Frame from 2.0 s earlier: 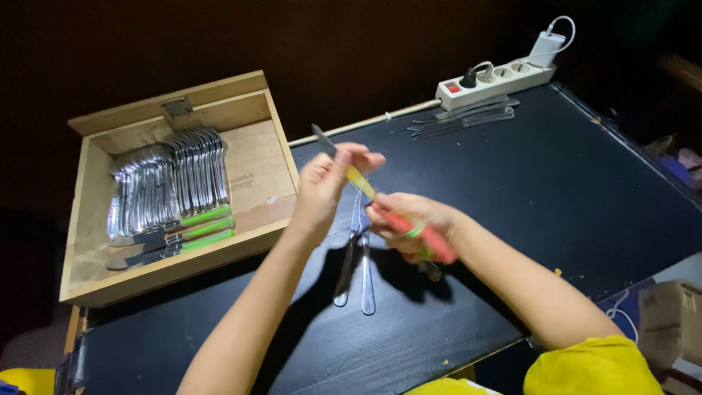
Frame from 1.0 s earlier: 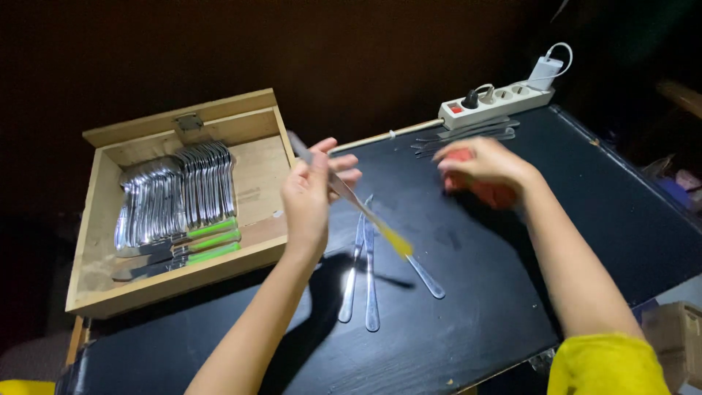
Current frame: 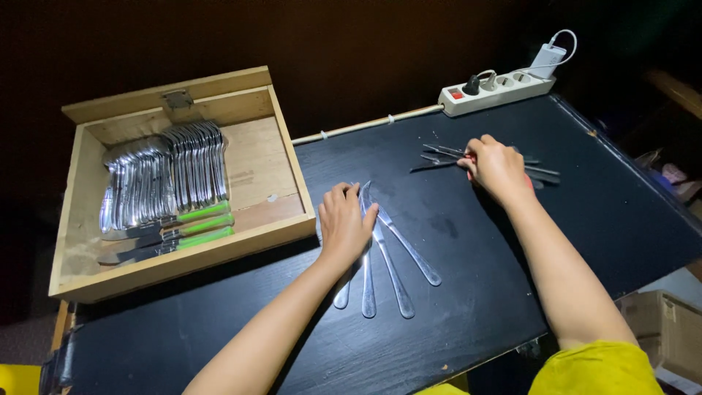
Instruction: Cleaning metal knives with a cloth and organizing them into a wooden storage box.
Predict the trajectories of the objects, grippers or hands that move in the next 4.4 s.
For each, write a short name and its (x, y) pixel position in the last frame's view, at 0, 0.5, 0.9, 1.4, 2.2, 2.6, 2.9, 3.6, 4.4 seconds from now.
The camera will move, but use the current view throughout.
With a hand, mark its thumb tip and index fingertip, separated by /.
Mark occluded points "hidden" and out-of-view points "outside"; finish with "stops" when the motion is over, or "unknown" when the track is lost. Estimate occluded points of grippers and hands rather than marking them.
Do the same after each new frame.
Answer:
red and green cloth: (499, 176) (498, 182) (463, 176) (398, 223) (435, 185) (408, 206) (450, 166) (398, 242) (417, 249)
steel table knife: hidden (498, 157) (464, 133) (397, 193) (420, 200) (407, 190) (403, 178) (379, 190) (362, 185)
steel table knife: (455, 166) (476, 162) stops
left hand: (376, 206)/(357, 187) (373, 208)/(357, 185) (412, 209)/(394, 168) (401, 210)/(401, 229) (410, 215)/(408, 239) (401, 210)/(407, 231) (392, 204)/(398, 194) (383, 169)/(393, 161) (342, 147)/(371, 141)
right hand: (465, 163)/(472, 157) (474, 154)/(475, 150) (453, 130)/(446, 139) (393, 184)/(392, 166) (446, 145)/(437, 136) (410, 164)/(404, 161) (473, 144)/(446, 136) (375, 197)/(380, 225) (386, 204)/(398, 234)

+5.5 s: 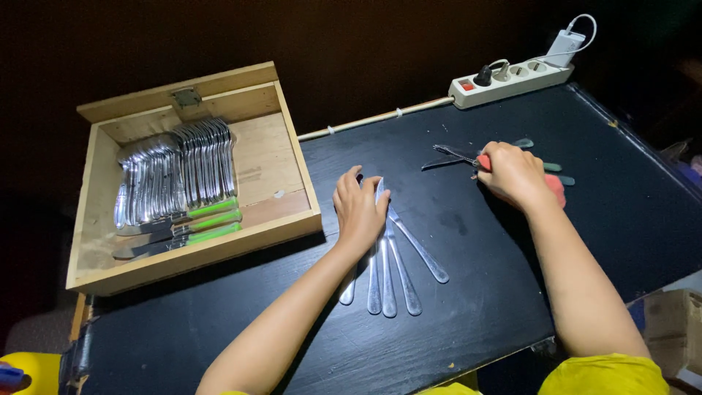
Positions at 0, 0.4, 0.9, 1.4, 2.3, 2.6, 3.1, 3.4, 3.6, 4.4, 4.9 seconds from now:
red and green cloth: (545, 187) (547, 180) (518, 132) (452, 176) (458, 170) (425, 189) (413, 208) (470, 161) (417, 210) (421, 190) (404, 237)
steel table knife: (385, 255) (376, 298) stops
steel table knife: (517, 170) (516, 169) (509, 122) (423, 160) (432, 190) (431, 175) (423, 174) (442, 187) (427, 175) (434, 161) (364, 175)
left hand: (388, 192)/(378, 181) (417, 224)/(413, 205) (414, 210)/(413, 179) (402, 201)/(415, 213) (411, 205)/(408, 237) (406, 206)/(401, 229) (400, 213)/(404, 231) (417, 209)/(412, 241) (407, 203)/(405, 228) (405, 219)/(408, 202) (363, 147)/(383, 152)
right hand: (482, 172)/(487, 161) (481, 164)/(491, 160) (512, 112)/(510, 108) (481, 124)/(451, 126) (478, 133)/(460, 127) (435, 152)/(427, 148) (423, 168)/(413, 182) (496, 124)/(478, 133) (414, 165)/(411, 178) (413, 166)/(412, 159) (384, 207)/(382, 222)

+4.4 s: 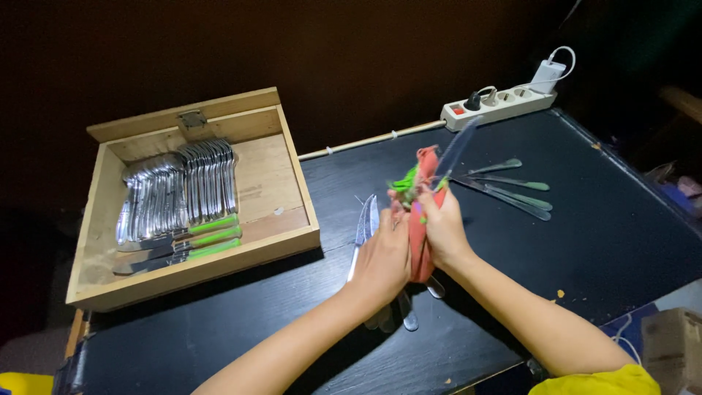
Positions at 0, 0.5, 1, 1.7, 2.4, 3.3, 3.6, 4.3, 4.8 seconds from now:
red and green cloth: (422, 208) (407, 254) (393, 236) (397, 260) (537, 212) (445, 216) (452, 200) (440, 203) (440, 202)
steel table knife: (437, 181) (372, 193) (370, 194) (373, 203) (378, 241) hidden hidden hidden hidden
steel table knife: (497, 194) (497, 194) (497, 194) (497, 194) (485, 194) (427, 201) (423, 187) (443, 201) (440, 207)
left hand: (408, 236)/(410, 220) (369, 167)/(388, 172) (353, 164)/(372, 166) (364, 175)/(383, 177) (371, 198)/(373, 192) (412, 220)/(423, 225) (407, 222)/(424, 235) (421, 233)/(421, 256) (416, 239)/(416, 259)
right hand: (415, 186)/(414, 179) (387, 224)/(385, 239) (384, 226)/(391, 235) (376, 231)/(386, 252) (471, 198)/(481, 183) (429, 191)/(432, 187) (475, 147)/(453, 161) (461, 160)/(446, 168) (465, 165)/(448, 169)

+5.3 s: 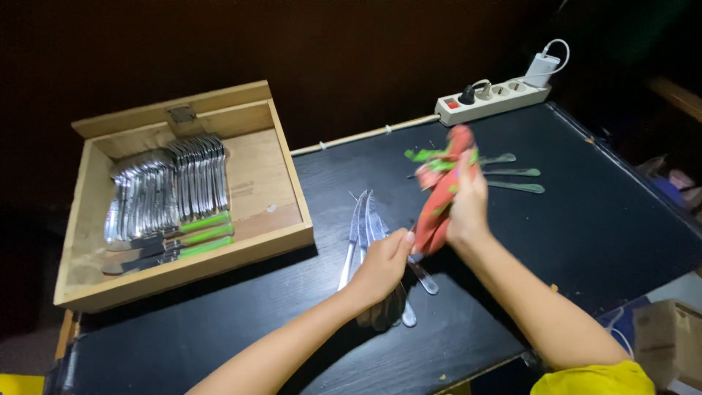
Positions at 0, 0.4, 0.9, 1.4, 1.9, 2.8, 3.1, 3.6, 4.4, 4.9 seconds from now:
red and green cloth: (442, 189) (473, 170) (406, 227) (421, 271) (390, 242) (515, 198) (548, 207) (469, 187) (411, 219) (430, 199)
steel table knife: (433, 206) (445, 207) (422, 188) (353, 199) (356, 204) (364, 244) (373, 270) (374, 279) hidden hidden
steel table knife: (505, 184) (505, 184) (505, 184) (505, 184) (505, 184) (505, 184) (492, 186) (481, 195) (424, 178) (425, 201)
left hand: (411, 234)/(413, 256) (422, 237)/(424, 260) (402, 228)/(407, 247) (343, 166)/(378, 168) (341, 175)/(378, 176) (356, 197)/(357, 186) (379, 216)/(364, 203) (381, 217)/(368, 192) (401, 228)/(411, 235) (410, 235)/(409, 252)
right hand: (466, 149)/(449, 152) (502, 146)/(496, 145) (410, 195)/(402, 198) (387, 240)/(396, 264) (377, 234)/(400, 240) (504, 176)/(485, 167) (485, 189)/(485, 181) (468, 196)/(467, 188) (441, 165)/(403, 157) (440, 173)/(437, 167)

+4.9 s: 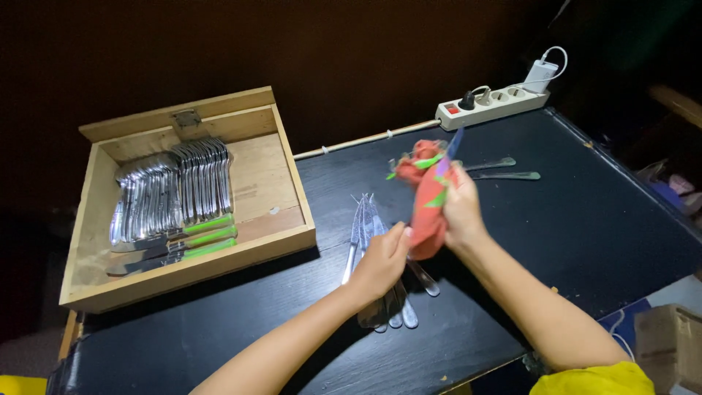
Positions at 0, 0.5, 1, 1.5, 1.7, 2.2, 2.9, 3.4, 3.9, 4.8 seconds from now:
red and green cloth: (429, 197) (444, 183) (448, 179) (496, 161) (447, 202) (413, 236) (421, 262) (506, 205) (507, 208) (426, 228)
steel table knife: (432, 192) (433, 197) (430, 200) (427, 210) (421, 174) (401, 184) (374, 198) (340, 199) (374, 256) hidden
steel table knife: (488, 176) (488, 176) (488, 176) (488, 176) (488, 176) (488, 176) (488, 176) (488, 176) (483, 186) (409, 163)
left hand: (409, 233)/(407, 249) (411, 234)/(407, 251) (409, 236)/(403, 253) (415, 239)/(402, 259) (404, 221)/(399, 244) (398, 200)/(388, 168) (356, 172)/(376, 175) (322, 156)/(323, 144) (375, 212)/(360, 200) (413, 223)/(412, 230)
right hand: (439, 171)/(436, 166) (462, 161)/(461, 157) (474, 156)/(465, 154) (522, 130)/(519, 125) (476, 160)/(449, 154) (400, 196)/(393, 204) (379, 240)/(401, 250) (479, 184)/(479, 177) (485, 193)/(488, 185) (410, 186)/(410, 180)

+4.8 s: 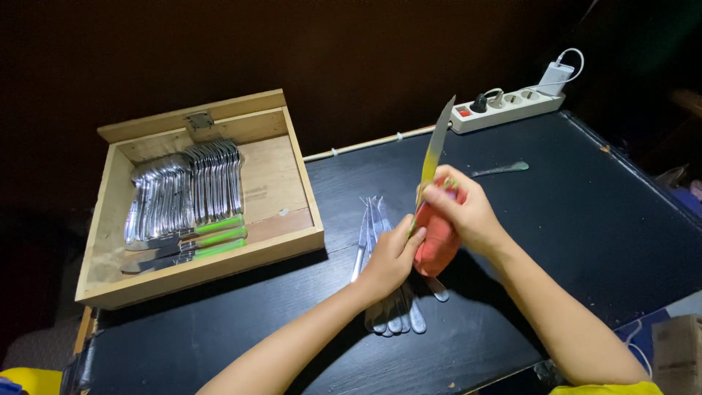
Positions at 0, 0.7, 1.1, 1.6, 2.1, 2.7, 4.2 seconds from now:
red and green cloth: (437, 236) (423, 208) (481, 176) (484, 188) (478, 193) (427, 221) (432, 267)
steel table knife: (427, 181) (441, 189) hidden hidden (453, 222) (467, 198) (412, 194)
left hand: (423, 231)/(422, 238) (400, 225)/(410, 246) (424, 239)/(437, 251) (432, 245)/(430, 268) (425, 240)/(424, 260) (423, 241)/(418, 261) (396, 184)/(413, 187)
right hand: (420, 193)/(420, 187) (455, 163)/(421, 167) (513, 138)/(484, 147) (522, 141)/(492, 158) (467, 164)/(450, 183) (455, 178)/(437, 195) (403, 213)/(412, 242)

